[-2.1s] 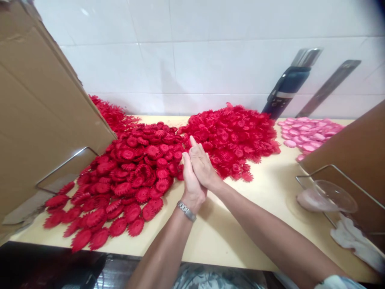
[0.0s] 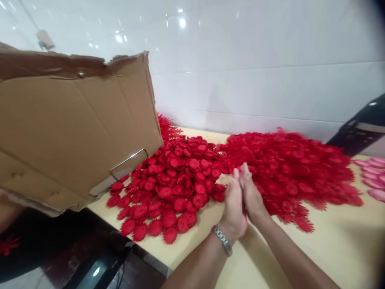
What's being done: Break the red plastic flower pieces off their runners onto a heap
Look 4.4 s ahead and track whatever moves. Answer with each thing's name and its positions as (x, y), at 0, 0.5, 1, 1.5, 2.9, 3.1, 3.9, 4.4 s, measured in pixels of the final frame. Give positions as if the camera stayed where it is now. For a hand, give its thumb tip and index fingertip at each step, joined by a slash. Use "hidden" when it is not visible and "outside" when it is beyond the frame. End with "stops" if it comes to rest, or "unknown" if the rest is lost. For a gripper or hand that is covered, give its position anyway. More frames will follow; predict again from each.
stack of red flower pieces: hidden hidden hidden hidden (269, 200) (271, 206) (264, 214) (259, 210)
left hand: (228, 177)/(237, 166) (229, 177)/(243, 169) (229, 174)/(250, 169) (232, 172)/(255, 169) (275, 196)/(267, 201) (273, 193)/(266, 206) (276, 218)/(273, 216) (272, 208)/(266, 216)
right hand: (245, 174)/(244, 165) (248, 176)/(249, 164) (248, 177)/(248, 164) (251, 174)/(252, 161) (288, 193)/(275, 190) (282, 199)/(275, 201) (289, 196)/(279, 197) (288, 193)/(278, 188)

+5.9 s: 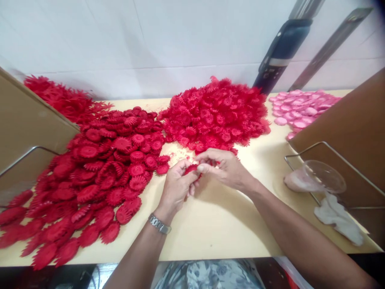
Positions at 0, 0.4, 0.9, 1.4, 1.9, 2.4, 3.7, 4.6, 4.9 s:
stack of red flower pieces: (191, 170) (191, 169) (190, 174) (196, 171) (192, 173) (195, 172) (178, 169) (180, 172) (175, 168)
left hand: (202, 170)/(196, 170) (201, 168)/(197, 164) (194, 161)/(194, 176) (205, 170)/(203, 174) (200, 167)/(198, 178) (202, 172)/(200, 178) (188, 164)/(188, 163) (188, 166)/(185, 169) (186, 161)/(183, 164)
right hand: (201, 163)/(197, 163) (201, 162)/(195, 165) (193, 173)/(195, 172) (202, 159)/(205, 169) (195, 166)/(199, 169) (208, 153)/(214, 161) (198, 162)/(206, 169) (201, 158)/(208, 170) (221, 137)/(220, 138)

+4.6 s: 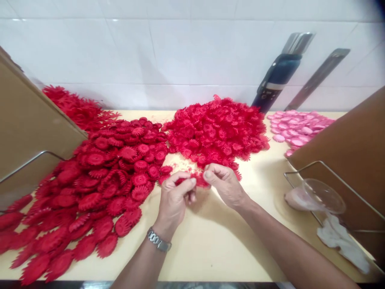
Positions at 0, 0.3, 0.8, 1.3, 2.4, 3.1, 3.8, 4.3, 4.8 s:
stack of red flower pieces: (183, 184) (180, 179) (189, 181) (188, 183) (195, 182) (198, 183) (199, 184) (199, 182) (201, 184)
left hand: (192, 178)/(189, 181) (190, 173)/(187, 176) (195, 176)/(197, 174) (197, 176)/(196, 182) (198, 175)/(200, 183) (202, 176)/(200, 183) (199, 177)/(200, 181) (200, 174)/(200, 186) (201, 179)/(200, 190)
right hand: (206, 172)/(211, 183) (224, 151)/(223, 152) (215, 158)/(208, 152) (201, 171)/(198, 171) (219, 155)/(211, 153) (200, 171)/(197, 178) (196, 179)/(195, 182) (216, 157)/(210, 163) (210, 162)/(210, 168)

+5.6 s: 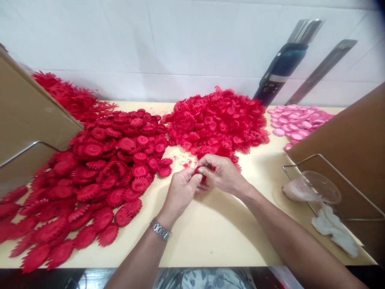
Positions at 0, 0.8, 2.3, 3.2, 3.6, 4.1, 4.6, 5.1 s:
stack of red flower pieces: (200, 175) (194, 172) (196, 171) (200, 177) (200, 174) (190, 166) (197, 168) (198, 171)
left hand: (206, 176)/(207, 177) (198, 172)/(199, 176) (199, 172)/(200, 175) (202, 172)/(206, 175) (207, 174)/(208, 174) (197, 170)/(195, 171) (202, 171)/(200, 171) (202, 174)/(200, 173)
right hand: (201, 169)/(200, 172) (198, 171)/(196, 171) (199, 169)/(196, 167) (196, 175)/(197, 173) (199, 166)/(198, 174) (221, 146)/(220, 138) (299, 190)/(304, 197) (296, 193)/(288, 184)

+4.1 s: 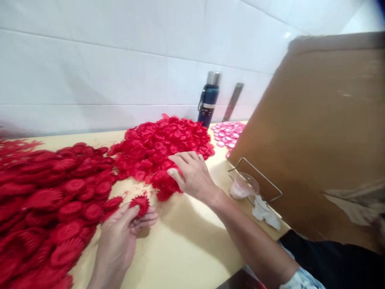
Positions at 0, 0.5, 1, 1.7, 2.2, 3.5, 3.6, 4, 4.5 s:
stack of red flower pieces: (140, 206) (148, 206) (150, 208) (147, 214) (153, 216) (151, 213) (150, 214) (148, 215) (142, 221)
left hand: (148, 207)/(147, 208) (152, 207)/(152, 207) (155, 211)/(154, 209) (160, 215)/(164, 206) (161, 217)/(167, 210) (153, 210)/(158, 209) (152, 211)/(157, 211) (150, 211)/(154, 203) (148, 210)/(150, 209)
right hand: (169, 175)/(168, 167) (239, 195)/(244, 200) (230, 203)/(223, 197) (163, 234)/(140, 223) (156, 213)/(155, 216) (149, 209)/(153, 210) (147, 207)/(153, 211) (176, 166)/(172, 164) (144, 220)/(146, 206)

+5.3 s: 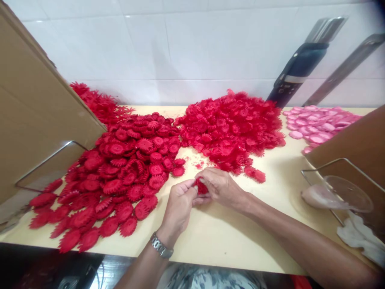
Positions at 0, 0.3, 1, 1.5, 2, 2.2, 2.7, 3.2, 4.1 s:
left hand: (206, 187)/(208, 187) (204, 188)/(207, 185) (202, 185)/(206, 183) (205, 183)/(209, 187) (200, 181)/(204, 190) (198, 180)/(201, 190) (203, 183)/(209, 186) (204, 185)/(206, 183) (195, 180)/(195, 191)
right hand: (201, 181)/(197, 185) (203, 181)/(198, 178) (206, 174)/(204, 166) (201, 183)/(199, 187) (216, 168)/(206, 170) (238, 147)/(227, 141) (199, 187)/(200, 187) (202, 181)/(198, 181) (197, 180)/(207, 191)

